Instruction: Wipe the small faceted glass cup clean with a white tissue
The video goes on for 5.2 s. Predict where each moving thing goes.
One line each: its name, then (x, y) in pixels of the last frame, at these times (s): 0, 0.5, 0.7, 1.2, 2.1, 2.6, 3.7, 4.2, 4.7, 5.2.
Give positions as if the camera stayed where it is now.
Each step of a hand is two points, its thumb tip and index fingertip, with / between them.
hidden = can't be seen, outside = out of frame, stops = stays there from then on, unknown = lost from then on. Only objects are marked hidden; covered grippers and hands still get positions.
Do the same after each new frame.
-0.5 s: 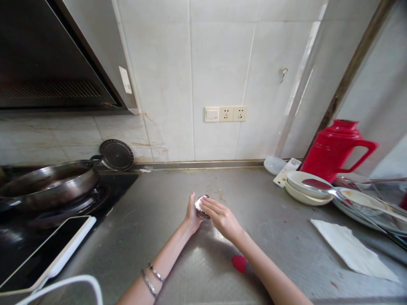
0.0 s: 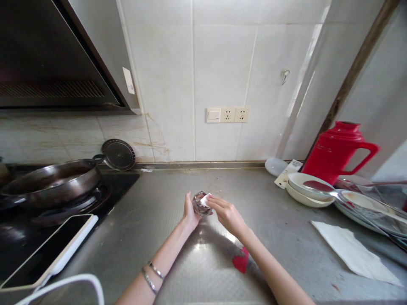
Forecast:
small faceted glass cup: (202, 204) (202, 204) (203, 206) (201, 200) (208, 196) (205, 199) (211, 205) (204, 199) (206, 199) (208, 201)
small folded white tissue: (205, 200) (198, 206) (200, 205) (221, 203) (216, 214) hidden (223, 195) (208, 190) stops
left hand: (192, 192)/(203, 195) (193, 195)/(203, 198) (195, 195)/(202, 200) (197, 191)/(199, 192) (202, 190)/(203, 190) (213, 200)/(205, 192) (219, 218)/(213, 198) (215, 207)/(206, 193) (214, 209)/(207, 193) (217, 213)/(210, 195)
right hand: (217, 207)/(203, 203) (210, 216)/(196, 208) (210, 213)/(196, 208) (220, 200)/(215, 200) (210, 197)/(214, 201) (204, 211)/(207, 200) (228, 186)/(225, 184) (213, 199)/(208, 192) (212, 192)/(209, 189) (215, 193)/(212, 192)

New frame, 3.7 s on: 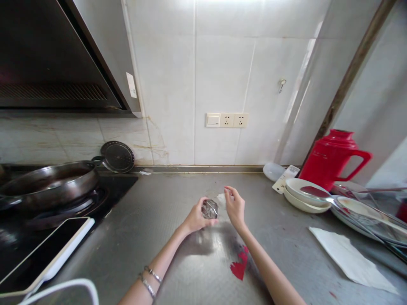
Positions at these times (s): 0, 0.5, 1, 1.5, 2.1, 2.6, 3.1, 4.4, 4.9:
small faceted glass cup: (209, 209) (203, 203) (205, 203) (207, 205) (206, 207) (205, 208) (205, 207) (207, 205) (209, 206)
small folded white tissue: (222, 199) (207, 194) (208, 192) (209, 194) (208, 196) (203, 198) (204, 197) (208, 194) (207, 195)
left hand: (218, 222)/(212, 202) (213, 211)/(205, 197) (212, 214)/(206, 197) (215, 217)/(209, 199) (216, 217)/(210, 200) (217, 217)/(211, 199) (217, 217)/(210, 198) (215, 216)/(207, 195) (217, 219)/(211, 199)
right hand: (226, 190)/(224, 188) (212, 203)/(207, 197) (211, 196)/(208, 193) (214, 197)/(211, 196) (210, 206)/(203, 199) (209, 208)/(201, 200) (210, 213)/(203, 199) (219, 199)/(208, 195) (218, 202)/(208, 196)

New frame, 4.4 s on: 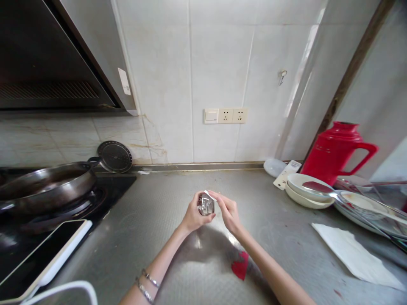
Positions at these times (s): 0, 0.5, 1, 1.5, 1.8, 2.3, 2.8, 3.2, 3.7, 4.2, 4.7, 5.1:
small folded white tissue: (207, 193) (206, 195) (200, 201) (204, 197) (205, 198) (205, 191) (205, 192) (205, 189) (204, 189) (208, 188) (206, 188) (204, 196)
left hand: (215, 215)/(207, 194) (217, 218)/(210, 198) (216, 214)/(212, 202) (217, 216)/(210, 197) (215, 213)/(209, 196) (210, 204)/(206, 196) (213, 208)/(208, 196) (209, 203)/(206, 197) (210, 203)/(208, 200) (211, 211)/(205, 190) (213, 213)/(204, 192) (213, 215)/(206, 194)
right hand: (218, 198)/(207, 194) (217, 201)/(207, 195) (206, 214)/(195, 206) (210, 211)/(199, 205) (214, 206)/(203, 201) (214, 202)/(205, 193) (214, 203)/(205, 195) (212, 205)/(205, 192) (208, 213)/(206, 191) (206, 212)/(209, 188) (205, 207)/(206, 189) (208, 210)/(202, 198)

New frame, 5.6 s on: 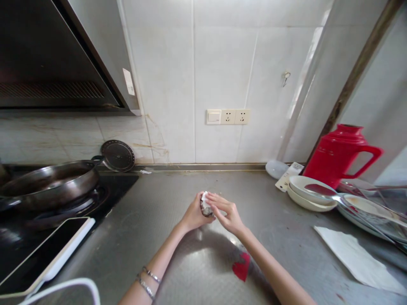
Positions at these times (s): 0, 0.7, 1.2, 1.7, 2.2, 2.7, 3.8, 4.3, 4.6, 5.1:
small folded white tissue: (205, 198) (209, 194) (203, 198) (206, 196) (204, 195) (206, 195) (207, 194) (200, 195) (196, 198) (198, 198)
left hand: (215, 218)/(209, 195) (216, 221)/(209, 194) (216, 218)/(209, 195) (216, 218)/(209, 195) (215, 215)/(206, 194) (217, 218)/(209, 194) (217, 221)/(210, 194) (207, 219)/(200, 196) (208, 217)/(202, 196) (210, 217)/(205, 197)
right hand: (212, 206)/(203, 201) (214, 200)/(210, 193) (211, 207)/(204, 201) (213, 208)/(204, 200) (212, 209)/(202, 199) (217, 202)/(206, 198) (218, 197)/(209, 195) (209, 207)/(201, 198) (205, 214)/(195, 202) (206, 214)/(196, 201)

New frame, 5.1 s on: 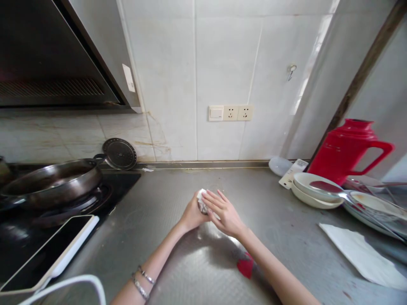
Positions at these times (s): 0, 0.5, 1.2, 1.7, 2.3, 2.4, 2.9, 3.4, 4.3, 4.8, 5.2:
small folded white tissue: (201, 196) (202, 197) (205, 190) (206, 190) (211, 190) (211, 190) (208, 190) (204, 194) (204, 199) (207, 194) (206, 194)
left hand: (213, 215)/(208, 195) (216, 218)/(211, 197) (216, 211)/(208, 196) (217, 214)/(207, 196) (218, 223)/(202, 186) (218, 222)/(203, 186) (214, 218)/(206, 193) (214, 220)/(209, 194) (213, 217)/(206, 193) (212, 219)/(206, 192) (214, 222)/(209, 193)
right hand: (210, 212)/(200, 199) (211, 212)/(201, 200) (214, 211)/(207, 195) (212, 206)/(208, 191) (210, 205)/(211, 189) (212, 201)/(210, 191) (209, 201)/(208, 192) (210, 210)/(205, 196) (211, 213)/(204, 199) (215, 207)/(208, 196) (213, 205)/(205, 194)

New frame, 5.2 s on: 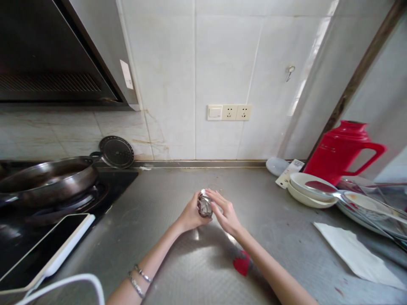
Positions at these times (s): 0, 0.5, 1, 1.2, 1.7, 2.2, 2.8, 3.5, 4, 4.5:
small folded white tissue: (203, 192) (204, 195) (202, 198) (206, 192) (201, 197) (204, 193) (205, 192) (199, 201) stops
left hand: (212, 220)/(207, 192) (212, 223)/(210, 195) (215, 221)/(211, 196) (213, 221)/(207, 193) (213, 216)/(206, 195) (215, 216)/(207, 193) (214, 213)/(205, 194) (213, 215)/(208, 199) stops
right hand: (211, 204)/(203, 193) (213, 202)/(205, 195) (212, 210)/(202, 198) (216, 203)/(206, 194) (210, 211)/(200, 199) (213, 208)/(205, 196) (213, 208)/(205, 195) (208, 216)/(198, 204) stops

